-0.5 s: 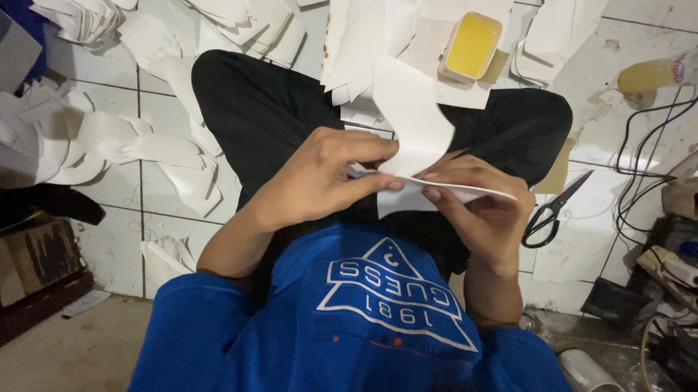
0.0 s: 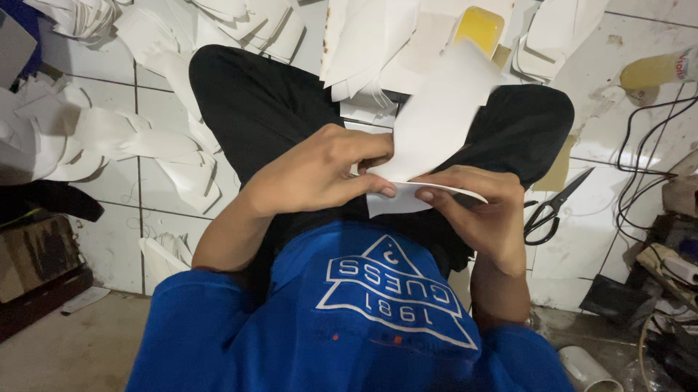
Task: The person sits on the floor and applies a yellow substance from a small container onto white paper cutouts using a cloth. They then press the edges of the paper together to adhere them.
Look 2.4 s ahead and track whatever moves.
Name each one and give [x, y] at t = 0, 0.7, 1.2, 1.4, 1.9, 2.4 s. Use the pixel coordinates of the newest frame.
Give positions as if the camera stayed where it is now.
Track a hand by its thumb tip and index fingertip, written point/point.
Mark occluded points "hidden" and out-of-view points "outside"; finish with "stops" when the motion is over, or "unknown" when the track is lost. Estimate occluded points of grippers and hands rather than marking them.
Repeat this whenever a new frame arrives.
white paper cutout pieces: [431, 133] [435, 131] [433, 135] [427, 148] [422, 137] [421, 114]
left hand: [392, 186]/[395, 165] [410, 183]/[398, 161] [410, 179]/[409, 155] [416, 174]/[410, 151] [412, 171]/[403, 146] [412, 157]/[400, 138]
right hand: [416, 192]/[415, 185] [416, 184]/[423, 184] [421, 181]/[432, 185] [429, 181]/[443, 182] [426, 173]/[439, 164] [453, 129]/[448, 148]

